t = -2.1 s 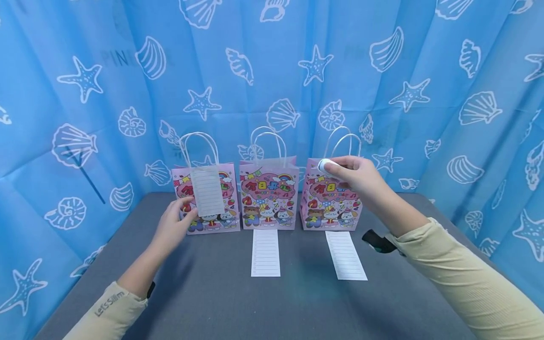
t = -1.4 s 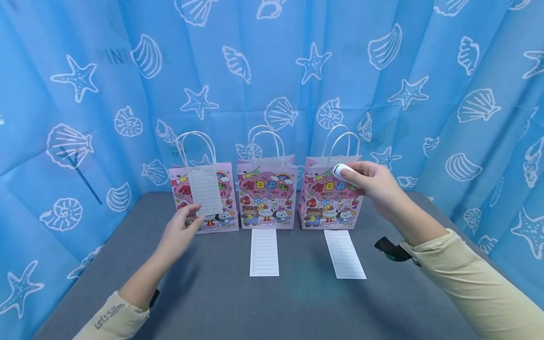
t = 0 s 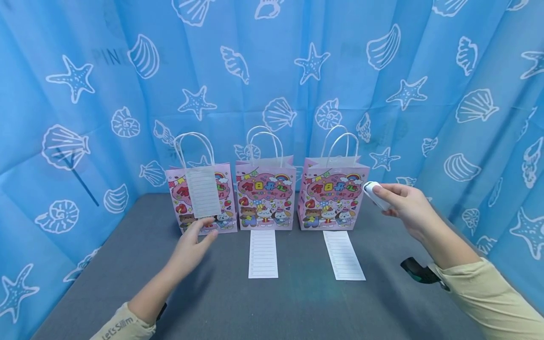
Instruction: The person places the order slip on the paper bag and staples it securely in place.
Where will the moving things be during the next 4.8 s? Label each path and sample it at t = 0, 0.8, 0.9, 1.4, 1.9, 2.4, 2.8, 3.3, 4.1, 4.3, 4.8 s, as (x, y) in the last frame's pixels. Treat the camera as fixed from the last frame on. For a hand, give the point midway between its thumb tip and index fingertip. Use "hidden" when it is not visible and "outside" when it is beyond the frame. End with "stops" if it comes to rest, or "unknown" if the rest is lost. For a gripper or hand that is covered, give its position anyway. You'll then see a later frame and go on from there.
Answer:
small white stapler: (376, 195) (385, 207) (385, 210) (384, 222) (383, 231) (382, 241) (378, 248) (376, 251) stops
left hand: (221, 224) (237, 236) (239, 238) (249, 247) (254, 253) (256, 255) (258, 257) (260, 259) (255, 256) (254, 255) (254, 251)
right hand: (380, 187) (390, 198) (390, 202) (391, 215) (390, 223) (389, 232) (386, 240) (383, 244) unknown

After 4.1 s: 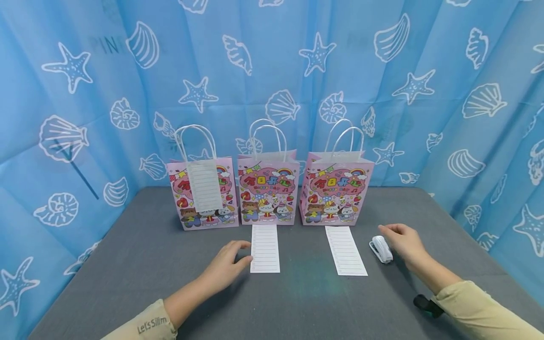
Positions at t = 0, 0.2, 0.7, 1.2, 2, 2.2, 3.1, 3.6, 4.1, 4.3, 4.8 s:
left hand: (257, 252) (256, 250) (256, 247) (258, 245) (259, 244) (260, 242) (260, 239) (261, 235) (262, 233) (262, 233) (261, 227)

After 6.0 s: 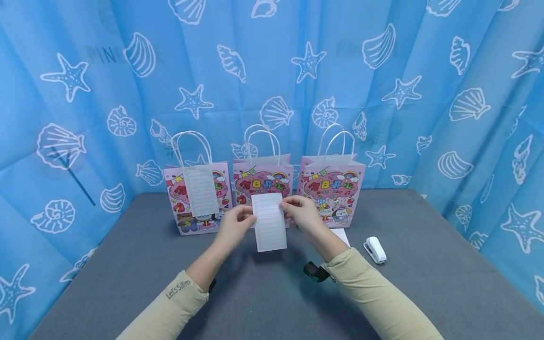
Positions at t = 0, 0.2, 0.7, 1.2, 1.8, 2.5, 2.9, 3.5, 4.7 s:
white lined order slip: (269, 222) (269, 219) (268, 208) (267, 197) (266, 191) stops
left hand: (260, 214) (260, 210) (253, 182) (256, 163) (261, 171) stops
right hand: (285, 203) (286, 200) (286, 191) (285, 181) (282, 178) (282, 156) (281, 157) (281, 155) (284, 158)

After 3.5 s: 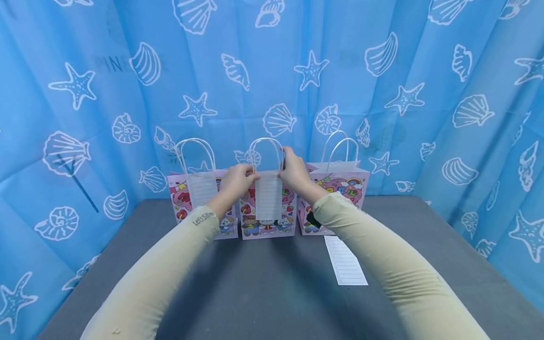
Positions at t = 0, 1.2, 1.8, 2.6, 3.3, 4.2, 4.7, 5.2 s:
right hand: (284, 161) (288, 164) (313, 166) (344, 175) (368, 186) (380, 213) (385, 229) (386, 242)

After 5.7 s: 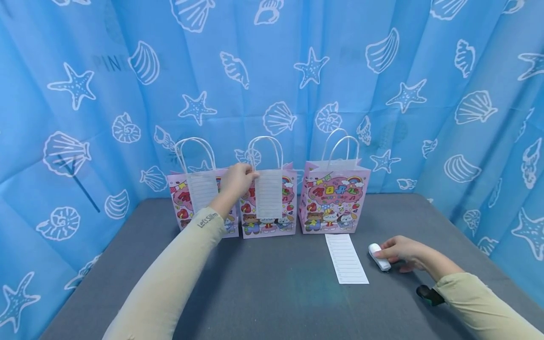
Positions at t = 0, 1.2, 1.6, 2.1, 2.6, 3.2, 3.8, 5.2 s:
small white stapler: (379, 257) (373, 244) (366, 236) (360, 231) (354, 223) (346, 216) (339, 209) (324, 199)
right hand: (383, 253) (376, 238) (369, 231) (363, 225) (356, 219) (348, 212) (339, 203) (326, 197)

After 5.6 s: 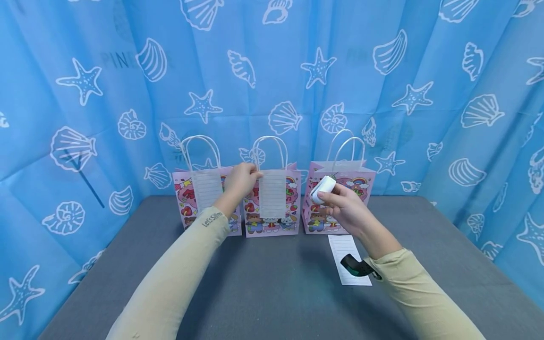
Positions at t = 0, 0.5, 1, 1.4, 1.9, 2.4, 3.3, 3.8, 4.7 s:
small white stapler: (323, 190) (306, 178) (295, 171) (283, 165) (272, 166) (270, 169) (273, 168) (282, 151) (315, 155)
left hand: (265, 177) (265, 176) (264, 176) (265, 177) (265, 176) (266, 176) (267, 176) (268, 174) (258, 166)
right hand: (325, 188) (308, 179) (296, 172) (284, 167) (273, 169) (272, 174) (274, 173) (280, 154) (315, 154)

